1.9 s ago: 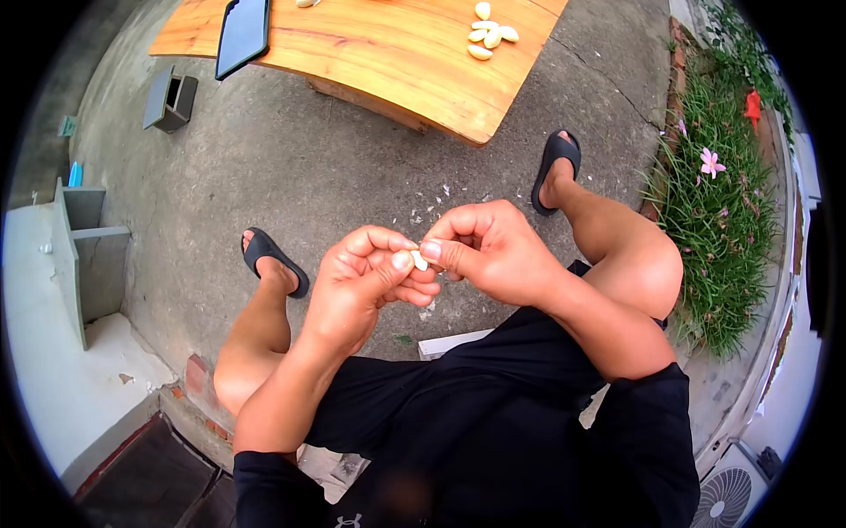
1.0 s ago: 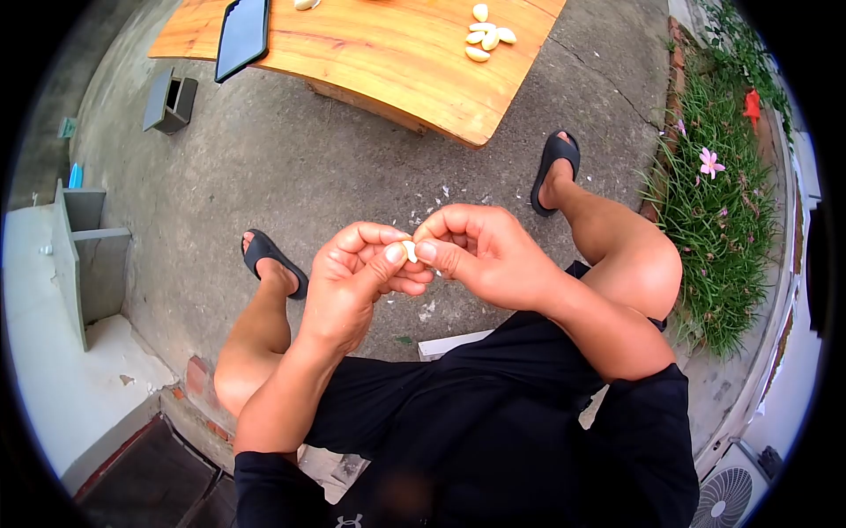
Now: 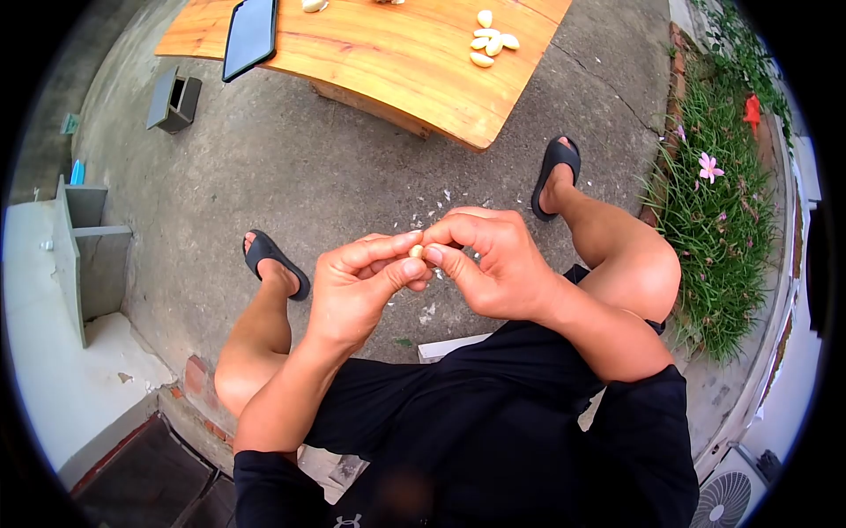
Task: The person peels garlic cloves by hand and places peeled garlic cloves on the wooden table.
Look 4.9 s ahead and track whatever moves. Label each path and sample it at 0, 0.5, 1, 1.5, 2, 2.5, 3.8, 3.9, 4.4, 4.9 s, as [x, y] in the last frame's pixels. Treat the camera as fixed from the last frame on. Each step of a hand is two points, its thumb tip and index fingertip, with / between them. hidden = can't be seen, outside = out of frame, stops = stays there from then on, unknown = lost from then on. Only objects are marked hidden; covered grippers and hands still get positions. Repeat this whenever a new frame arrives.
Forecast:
left hand: [413, 267]/[417, 234] [410, 260]/[409, 233] [409, 262]/[413, 236] [410, 263]/[414, 235] [410, 262]/[414, 235] [408, 261]/[418, 239] [407, 261]/[408, 237] [407, 261]/[408, 237] [405, 259]/[411, 234] [391, 247]/[403, 226]
right hand: [432, 250]/[431, 252] [430, 251]/[425, 241] [435, 257]/[434, 248] [434, 259]/[440, 251] [431, 260]/[440, 252] [434, 257]/[446, 250] [439, 255]/[449, 251] [440, 254]/[451, 250] [443, 244]/[439, 227] [464, 227]/[449, 223]

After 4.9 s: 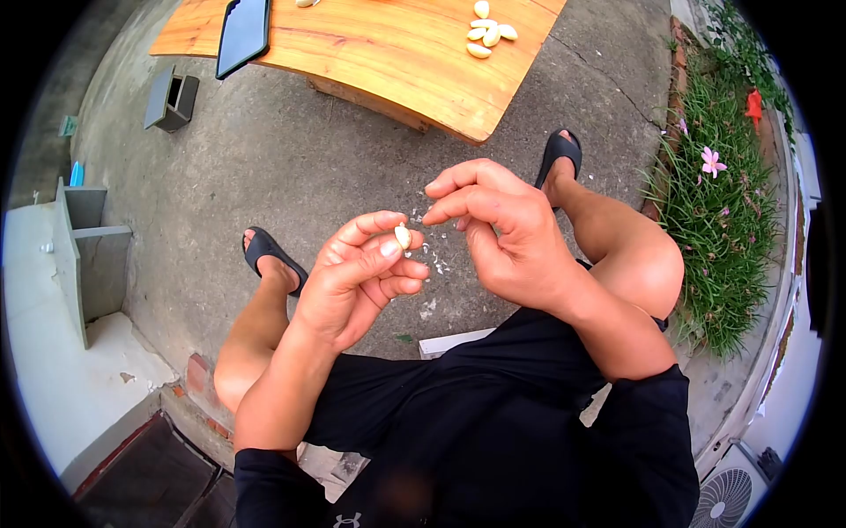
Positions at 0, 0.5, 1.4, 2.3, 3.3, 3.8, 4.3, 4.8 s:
left hand: [386, 244]/[399, 222] [390, 243]/[409, 230] [399, 256]/[408, 236] [396, 241]/[411, 227] [404, 249]/[412, 236] [397, 244]/[409, 231] [394, 244]/[408, 236] [396, 248]/[408, 240]
right hand: [461, 223]/[445, 219] [434, 250]/[427, 234] [433, 253]/[426, 246] [429, 249]/[424, 237] [425, 252]/[425, 248] [421, 249]/[419, 238] [430, 254]/[422, 240] [441, 258]/[433, 252]

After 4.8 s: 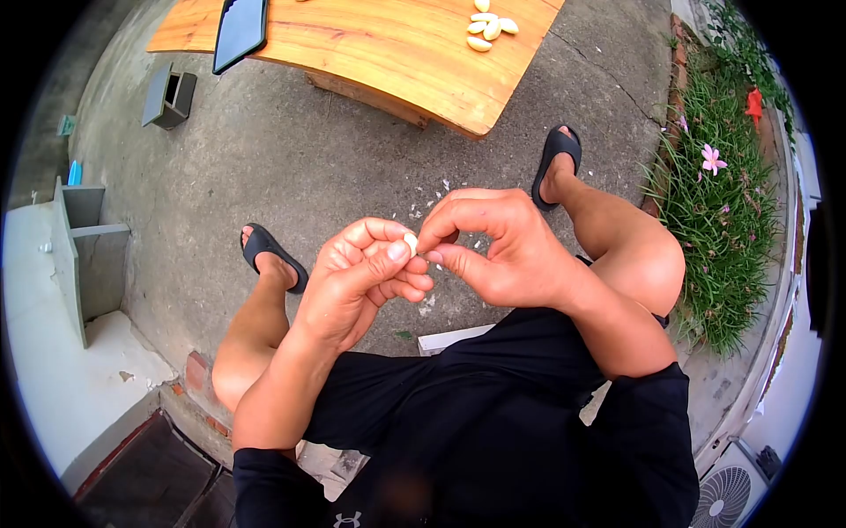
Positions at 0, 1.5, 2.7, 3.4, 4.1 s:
right hand: [441, 253]/[433, 248] [443, 237]/[441, 225] [430, 248]/[442, 241] [442, 234]/[452, 226] [434, 243]/[439, 237]

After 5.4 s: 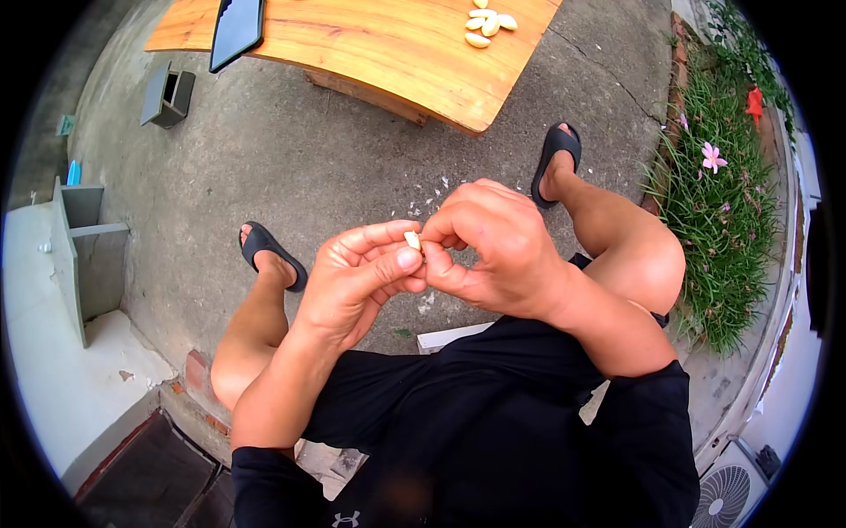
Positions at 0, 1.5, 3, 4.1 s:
right hand: [433, 249]/[443, 242] [433, 249]/[427, 240] stops

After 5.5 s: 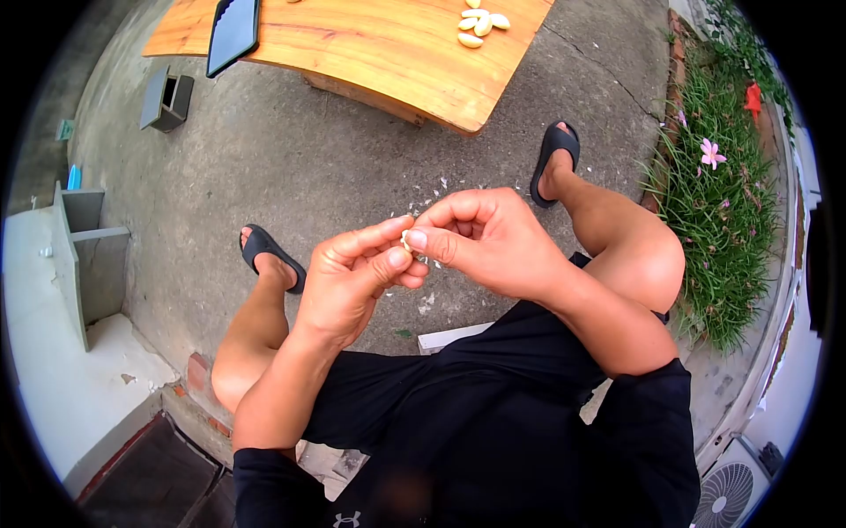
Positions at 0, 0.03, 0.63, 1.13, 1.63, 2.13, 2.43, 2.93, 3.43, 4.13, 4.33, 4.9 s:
right hand: [420, 243]/[409, 243] [421, 242]/[410, 241] [420, 237]/[412, 242] [422, 239]/[415, 238] [427, 239]/[417, 239] [425, 241]/[428, 238] [423, 238]/[430, 238] [426, 237]/[420, 228] [424, 237]/[417, 233] stops

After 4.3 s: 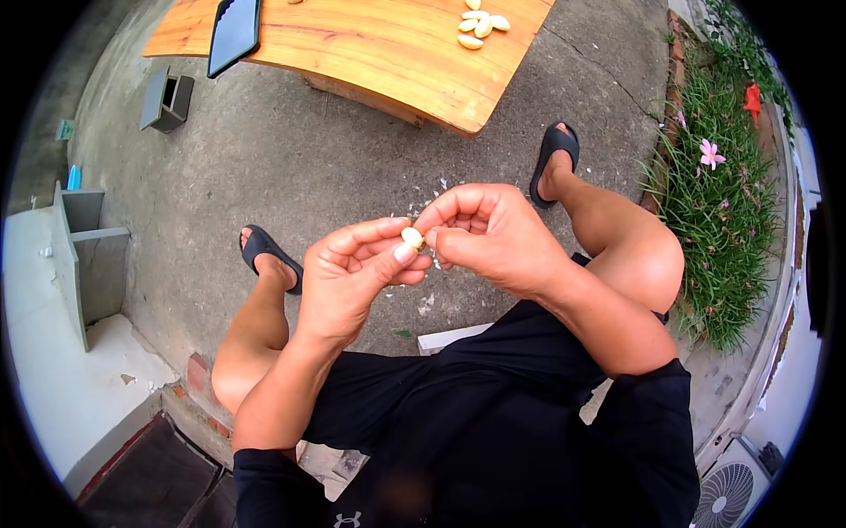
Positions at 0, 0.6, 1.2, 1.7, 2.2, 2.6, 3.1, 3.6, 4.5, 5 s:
small pale garlic clove: [411, 238] [409, 238] [405, 235] [404, 235] [403, 236] [410, 241] [401, 237] [416, 256] [404, 262] [407, 255]
left hand: [401, 249]/[405, 217] [402, 251]/[405, 221] [399, 248]/[402, 218] [399, 248]/[400, 218] [398, 248]/[396, 221] [403, 256]/[399, 227] [384, 242]/[405, 219] [407, 259]/[423, 235] [396, 249]/[409, 243] [391, 233]/[404, 245]
right hand: [423, 238]/[417, 233] [424, 239]/[417, 237] [427, 236]/[420, 232] [423, 241]/[422, 230] [426, 245]/[426, 232] [425, 244]/[438, 236] [430, 240]/[420, 220] [432, 245]/[429, 245] [408, 272]/[424, 254] [408, 262]/[416, 257]

